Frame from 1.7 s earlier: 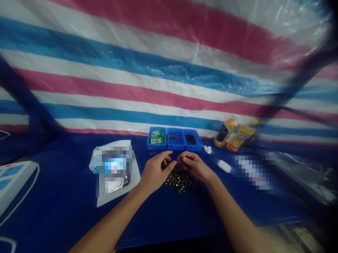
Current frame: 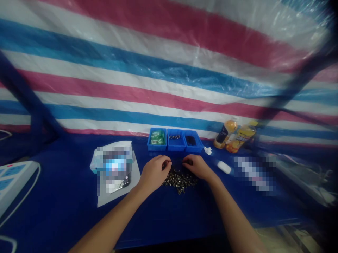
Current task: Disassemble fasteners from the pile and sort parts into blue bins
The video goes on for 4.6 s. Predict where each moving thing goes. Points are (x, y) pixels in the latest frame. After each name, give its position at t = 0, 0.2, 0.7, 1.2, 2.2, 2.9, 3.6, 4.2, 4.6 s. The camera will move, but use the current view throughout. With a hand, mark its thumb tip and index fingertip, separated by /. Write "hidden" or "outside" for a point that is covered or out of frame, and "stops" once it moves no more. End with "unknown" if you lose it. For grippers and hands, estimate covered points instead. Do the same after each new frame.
small dark metal fastener: hidden hidden hidden hidden hidden hidden (178, 161) (175, 161) (187, 159)
left hand: (170, 162)/(172, 162) (171, 163)/(173, 162) (174, 168)/(177, 164) (175, 163)/(176, 161) (171, 162)/(174, 164) (173, 163)/(174, 165) (176, 167)/(177, 163) (173, 164)/(175, 165) (175, 164)/(176, 160)
right hand: (184, 164)/(182, 163) (183, 163)/(182, 163) (177, 167)/(178, 167) (178, 162)/(176, 161) (187, 151)/(188, 157) (184, 163)/(181, 163) (180, 159)/(180, 160) (178, 160)/(176, 162) (188, 159)/(184, 159)

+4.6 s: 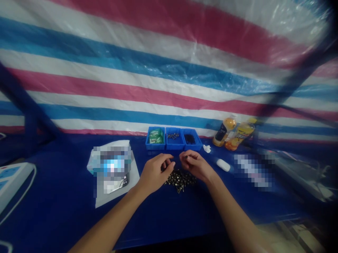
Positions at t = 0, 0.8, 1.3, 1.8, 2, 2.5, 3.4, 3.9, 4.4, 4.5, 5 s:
small dark metal fastener: hidden hidden hidden hidden (188, 152) (175, 159) (182, 156) hidden hidden hidden hidden
left hand: (173, 163)/(175, 159) (172, 162)/(174, 162) (169, 161)/(171, 162) (170, 162)/(173, 163) (170, 162)/(173, 162) (173, 163)/(174, 164) (173, 162)/(173, 158) (172, 161)/(173, 162) (166, 162)/(169, 161) (166, 162)/(169, 161) (169, 162)/(171, 160)
right hand: (186, 158)/(183, 157) (186, 150)/(184, 150) (192, 158)/(191, 156) (192, 157)/(189, 157) (190, 153)/(187, 151) (178, 157)/(178, 155) (186, 153)/(186, 156) (190, 147)/(188, 150) (182, 163)/(176, 162) (180, 165)/(174, 163) (180, 161)/(176, 161)

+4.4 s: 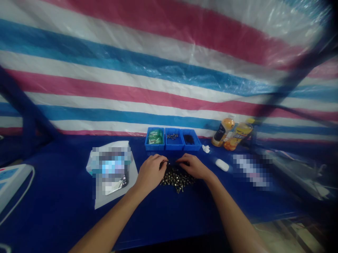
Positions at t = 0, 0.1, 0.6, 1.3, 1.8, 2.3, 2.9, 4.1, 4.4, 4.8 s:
small dark metal fastener: hidden hidden (176, 161) (173, 162) (178, 158) (186, 154) hidden hidden hidden hidden
small dark metal fastener: hidden hidden hidden hidden hidden hidden hidden (174, 160) (174, 160) (189, 156)
left hand: (165, 162)/(168, 161) (165, 162)/(168, 162) (169, 162)/(171, 161) (171, 163)/(171, 164) (169, 159)/(171, 158) (169, 159)/(170, 160) (168, 160)/(170, 161) (172, 164)/(173, 163) (172, 163)/(174, 161) (170, 161)/(171, 162)
right hand: (182, 164)/(175, 162) (179, 165)/(173, 163) (179, 162)/(176, 161) (175, 160)/(175, 165) (180, 157)/(179, 157) (188, 152)/(189, 158) (183, 153)/(182, 153) (176, 159)/(176, 162) (176, 159)/(178, 165) (189, 155)/(187, 154)

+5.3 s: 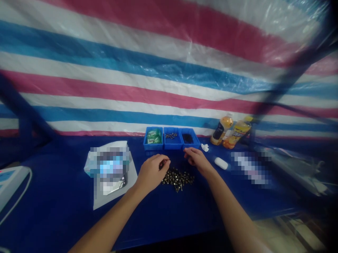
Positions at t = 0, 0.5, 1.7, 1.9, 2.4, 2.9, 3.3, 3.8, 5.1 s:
small dark metal fastener: hidden hidden (172, 160) (172, 160) (172, 160) (183, 155) hidden hidden hidden
right hand: (185, 149)/(184, 152) (186, 153)/(186, 154) (173, 159)/(174, 162) (173, 158)/(173, 163) (174, 158)/(174, 164) (183, 151)/(184, 157) (182, 153)/(181, 154) (177, 167)/(172, 168) (179, 155)/(179, 161)

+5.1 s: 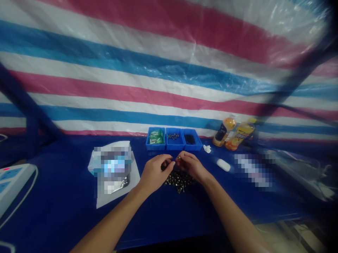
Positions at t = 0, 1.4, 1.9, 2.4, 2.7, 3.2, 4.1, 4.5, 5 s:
right hand: (181, 155)/(182, 161) (179, 166)/(179, 166) (181, 164)/(179, 164) (177, 164)/(175, 162) (174, 165)/(175, 161) (174, 165)/(171, 162) (185, 150)/(182, 145) (187, 172)/(184, 171) (187, 169)/(184, 168)

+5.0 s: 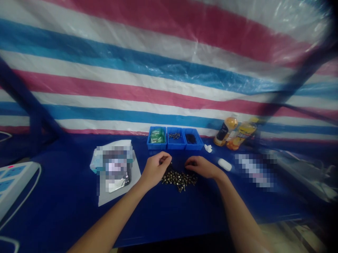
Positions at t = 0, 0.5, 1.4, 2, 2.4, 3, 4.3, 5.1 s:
small dark metal fastener: (185, 167) (180, 162) (176, 161) (176, 159) (183, 157) hidden hidden hidden
left hand: (171, 158)/(173, 161) (175, 162)/(176, 163) (175, 161)/(176, 165) (176, 161)/(176, 160) (173, 158)/(174, 155) (171, 156)/(172, 157) (169, 166)/(171, 167) (173, 161)/(175, 164)
right hand: (188, 168)/(185, 168) (181, 162)/(180, 162) (177, 161)/(176, 162) (178, 161)/(177, 163) (185, 156)/(184, 157) (184, 152)/(182, 147) (176, 167)/(173, 167) (176, 163)/(175, 164)

